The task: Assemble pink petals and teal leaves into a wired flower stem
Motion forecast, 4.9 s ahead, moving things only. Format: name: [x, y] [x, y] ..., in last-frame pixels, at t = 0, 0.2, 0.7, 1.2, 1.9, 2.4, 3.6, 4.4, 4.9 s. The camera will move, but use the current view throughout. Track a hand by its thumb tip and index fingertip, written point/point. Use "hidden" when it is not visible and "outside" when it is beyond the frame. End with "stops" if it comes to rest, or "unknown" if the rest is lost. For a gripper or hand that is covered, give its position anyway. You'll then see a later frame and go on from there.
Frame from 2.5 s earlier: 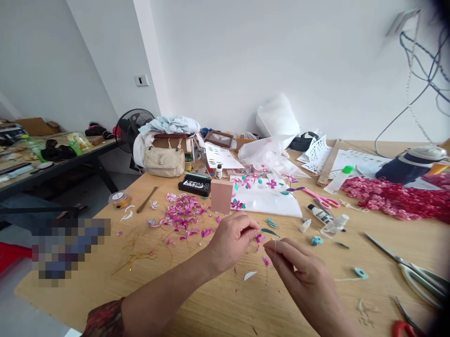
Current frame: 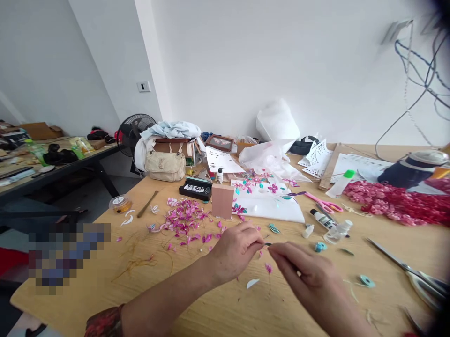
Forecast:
teal thread-wrapped leaf on wire: [268, 244] [285, 258] [277, 259] [270, 253] [281, 268] [274, 241] [274, 245] [278, 273] [269, 258]
left hand: [263, 243]/[266, 253] [272, 254]/[273, 260] [269, 252]/[271, 262] [268, 251]/[270, 263] [270, 262]/[270, 269] [259, 239]/[263, 249] [259, 244]/[263, 251] [265, 260]/[267, 269] [265, 257]/[268, 267]
right hand: [272, 250]/[267, 259] [275, 240]/[272, 250] [277, 253]/[272, 261] [274, 261]/[270, 271] [272, 255]/[275, 268] [266, 241]/[266, 242] [263, 244]/[264, 244] [272, 253]/[270, 262] [271, 260]/[267, 266]

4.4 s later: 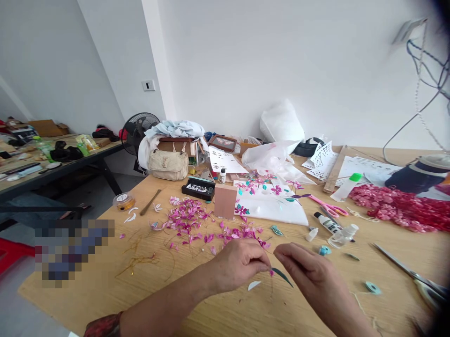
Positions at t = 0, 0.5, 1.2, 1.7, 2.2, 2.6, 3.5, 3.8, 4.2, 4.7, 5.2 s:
teal thread-wrapped leaf on wire: [282, 276] [272, 261] [287, 277] [274, 258] [274, 254] [276, 250] [285, 275] [273, 254] [282, 267] [285, 275] [268, 260]
left hand: [269, 263]/[270, 272] [268, 259]/[271, 270] [273, 267]/[276, 274] [268, 256]/[273, 265] [263, 250]/[267, 258] [264, 248]/[266, 253] [271, 264]/[270, 272] [261, 251]/[262, 257] [268, 260]/[268, 266] [271, 265]/[271, 275] [261, 248]/[263, 257]
right hand: [276, 255]/[273, 265] [274, 262]/[271, 268] [280, 260]/[278, 267] [278, 261]/[272, 268] [273, 270]/[270, 282] [271, 260]/[269, 272] [284, 251]/[279, 258] [275, 270]/[267, 278] [276, 257]/[270, 264] [281, 258]/[276, 270] [272, 275]/[271, 290]

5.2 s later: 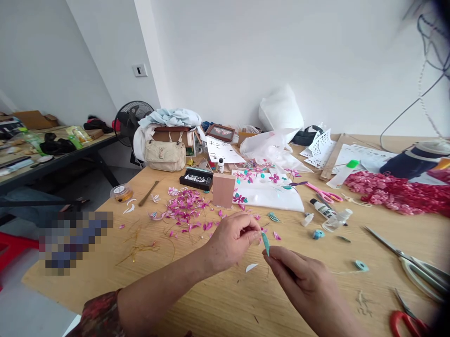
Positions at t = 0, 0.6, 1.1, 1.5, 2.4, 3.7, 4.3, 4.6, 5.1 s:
teal thread-wrapped leaf on wire: [266, 243] [268, 232] [265, 238] [260, 236] [254, 231] [254, 227] [260, 224] [275, 250] [266, 226]
left hand: [259, 233]/[261, 241] [255, 227]/[256, 227] [257, 237]/[261, 240] [251, 236]/[256, 241] [250, 230]/[246, 235] [248, 229]/[247, 234] [252, 227]/[252, 233] [263, 244]/[263, 252] [254, 227]/[257, 233]
right hand: [269, 257]/[268, 271] [274, 243]/[268, 242] [274, 243]/[269, 251] [268, 238]/[267, 251] [270, 232]/[263, 234] [254, 248]/[250, 258] [255, 239]/[253, 251] [263, 232]/[264, 244] [257, 228]/[256, 228]

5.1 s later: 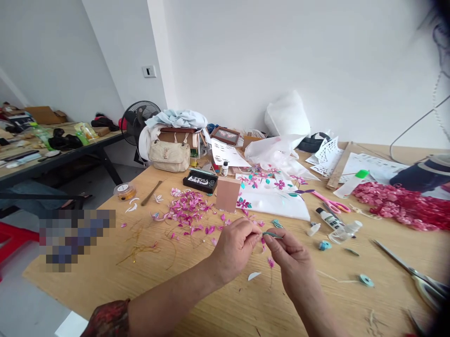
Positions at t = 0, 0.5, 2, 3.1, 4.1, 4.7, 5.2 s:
teal thread-wrapped leaf on wire: [273, 235] [271, 235] [271, 208] [277, 230] [286, 244] [281, 235] [293, 251]
left hand: [260, 234]/[263, 241] [256, 236]/[261, 239] [261, 210]/[261, 214] [265, 230]/[264, 234] [277, 240]/[275, 244] [268, 232]/[272, 240] [280, 244]/[278, 248]
right hand: [263, 236]/[262, 236] [261, 237]/[260, 239] [260, 216]/[255, 222] [265, 239]/[259, 247] [278, 236]/[274, 245] [270, 247]/[265, 258] [279, 237]/[278, 248]

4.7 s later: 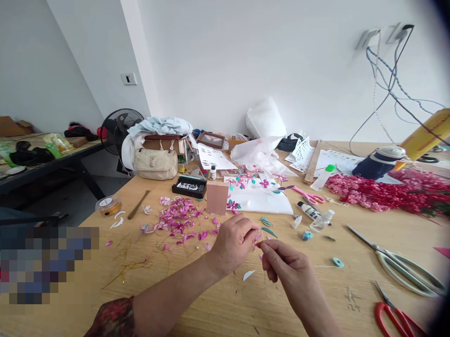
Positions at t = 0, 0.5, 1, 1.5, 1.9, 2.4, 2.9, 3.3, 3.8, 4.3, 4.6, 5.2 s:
teal thread-wrapped leaf on wire: [269, 232] [280, 246] [285, 254] [285, 255] [274, 239] [276, 235] [278, 238] [289, 253] [280, 242] [276, 238] [267, 236] [261, 234]
left hand: [257, 230]/[261, 237] [268, 240]/[266, 244] [270, 244]/[272, 251] [272, 247]/[275, 254] [265, 237]/[267, 245] [264, 234]/[266, 242] [265, 236]/[267, 243] [275, 248]/[275, 255] [269, 237]/[267, 242] [264, 237]/[268, 241] [262, 238]/[264, 240] [262, 233]/[258, 239]
right hand: [259, 245]/[256, 256] [267, 234]/[267, 245] [275, 232]/[274, 241] [280, 236]/[277, 245] [271, 255]/[266, 265] [268, 258]/[263, 269] [267, 248]/[264, 259] [276, 235]/[276, 246] [265, 240]/[265, 254] [271, 240]/[268, 239] [270, 236]/[265, 242] [263, 234]/[262, 241]

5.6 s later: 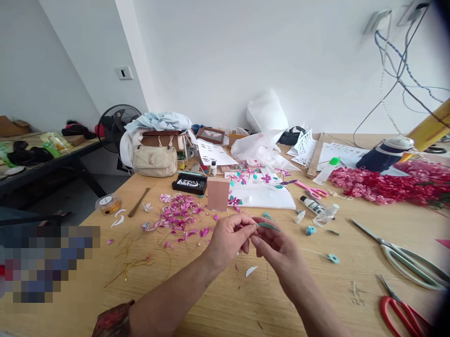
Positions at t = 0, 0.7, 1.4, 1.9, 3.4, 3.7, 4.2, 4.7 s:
teal thread-wrapped leaf on wire: [269, 227] [267, 228] [273, 233] [283, 251] [276, 235] [284, 252] [273, 239] [273, 243]
left hand: [260, 223]/[257, 231] [255, 227]/[259, 235] [261, 231]/[261, 236] [266, 240]/[268, 247] [261, 232]/[265, 239] [269, 242]/[273, 249] [264, 237]/[269, 244] [259, 233]/[265, 242]
right hand: [253, 233]/[251, 225] [264, 242]/[255, 248] [260, 235]/[257, 248] [274, 230]/[274, 241] [265, 243]/[264, 255] [283, 236]/[279, 245] [281, 252]/[275, 261] [271, 255]/[270, 269]

